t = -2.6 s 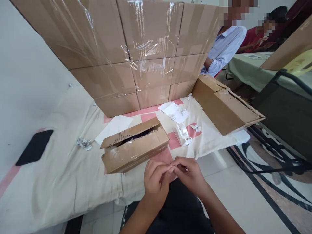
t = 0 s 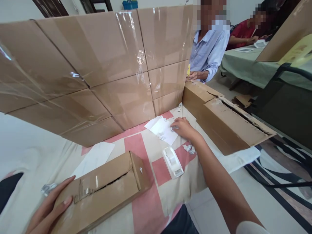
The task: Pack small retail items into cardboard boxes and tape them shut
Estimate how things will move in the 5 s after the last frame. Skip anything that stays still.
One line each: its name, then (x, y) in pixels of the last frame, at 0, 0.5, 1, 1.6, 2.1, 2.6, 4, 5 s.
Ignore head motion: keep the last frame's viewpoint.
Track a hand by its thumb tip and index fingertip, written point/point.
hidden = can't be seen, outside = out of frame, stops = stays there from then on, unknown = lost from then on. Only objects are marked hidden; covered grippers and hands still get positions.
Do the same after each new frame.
long cardboard box with black markings: (100, 194) (101, 184) stops
small white paper label: hidden hidden hidden hidden hidden (164, 129) (158, 145) (159, 145)
right hand: (174, 128)/(170, 127) (172, 122)/(171, 124) (177, 126)/(170, 123) (173, 130)/(167, 130) (166, 137)/(161, 142) (165, 130)/(164, 129) (160, 144)/(159, 141) (159, 145)/(157, 140)

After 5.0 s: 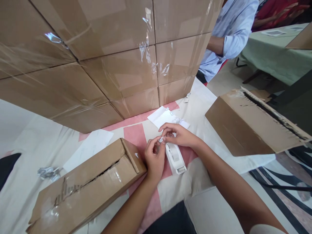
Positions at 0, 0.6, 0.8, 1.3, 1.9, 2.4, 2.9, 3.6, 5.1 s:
small white paper label: (162, 139) (162, 140) (162, 141) (162, 142) (161, 141) (163, 142) (163, 143) (165, 143) (171, 118)
left hand: (163, 141)/(163, 138) (163, 143)/(165, 143) (163, 143)/(165, 144) (159, 144)/(162, 144) (158, 140)/(158, 142) (159, 142)/(161, 145) (158, 143)/(159, 142) (159, 145)/(162, 146) (163, 149)/(165, 151)
right hand: (162, 140)/(160, 134) (161, 142)/(157, 138) (162, 143)/(156, 139) (163, 143)/(157, 143) (163, 142)/(158, 137) (163, 140)/(163, 143) (162, 141)/(164, 146) (163, 140)/(164, 145) (172, 119)/(171, 120)

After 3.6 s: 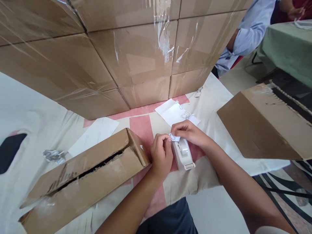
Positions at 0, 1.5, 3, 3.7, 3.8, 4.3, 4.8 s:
small white paper label: (175, 138) (182, 111) hidden hidden hidden hidden hidden
left hand: (168, 139)/(171, 141) (173, 144)/(175, 145) (168, 138)/(169, 142) stops
right hand: (173, 135)/(174, 139) (184, 113)/(181, 114) (185, 120)/(183, 117) (186, 121)/(180, 117) (187, 121)/(181, 117) (189, 121)/(181, 118) (189, 119)/(182, 115)

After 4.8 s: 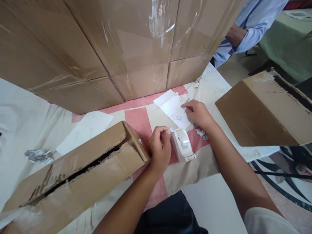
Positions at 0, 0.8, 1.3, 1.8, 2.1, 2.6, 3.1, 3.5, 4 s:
long cardboard box with black markings: (78, 175) (78, 175) (78, 175) (78, 175) (79, 179) (78, 182) (77, 182) (77, 182) (76, 178)
small white paper label: hidden (189, 102) (170, 128) (178, 118) (188, 131) (135, 159) (133, 160) (133, 161) hidden
right hand: (188, 110)/(181, 107) (190, 103)/(193, 101) (172, 128)/(171, 129) (175, 120)/(179, 122) (185, 139)/(186, 137) (135, 159)/(135, 163) (130, 158)/(136, 166) (132, 160)/(143, 166) (141, 177)/(130, 158)

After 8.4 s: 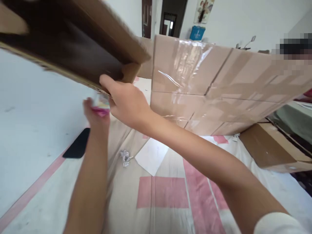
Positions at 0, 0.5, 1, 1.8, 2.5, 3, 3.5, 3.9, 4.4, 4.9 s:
plain cardboard box: (73, 42) (216, 203) (236, 215) (240, 212) (238, 209) (230, 198) (221, 194) (219, 194) (221, 198) (222, 197)
green and pink wipes packs: hidden hidden (217, 205) (216, 200) (231, 202) (232, 195) hidden hidden hidden hidden
right hand: (116, 97)/(98, 87) (262, 219)/(242, 207) outside outside outside (258, 212)/(262, 192) (248, 200)/(247, 177) (250, 196)/(245, 178) (255, 203)/(248, 198) (242, 193)/(258, 206)

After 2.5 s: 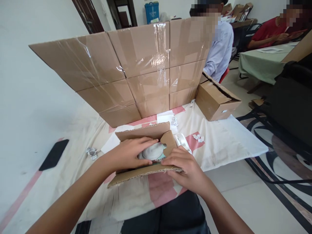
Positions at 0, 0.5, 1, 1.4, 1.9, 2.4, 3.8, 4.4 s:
green and pink wipes packs: (152, 152) (148, 147) hidden hidden hidden hidden hidden hidden
left hand: (150, 159)/(158, 141) (123, 153)/(104, 131) (145, 170)/(149, 151) (145, 165)/(147, 151) (141, 165)/(147, 151) (141, 165)/(147, 152) (140, 165)/(148, 151) (141, 167)/(149, 150)
right hand: (165, 168)/(162, 167) (169, 151)/(171, 137) (169, 146)/(170, 130) (170, 143)/(171, 133) (187, 148)/(186, 146) (184, 145)/(191, 149) (191, 140)/(195, 147) (185, 139)/(190, 146)

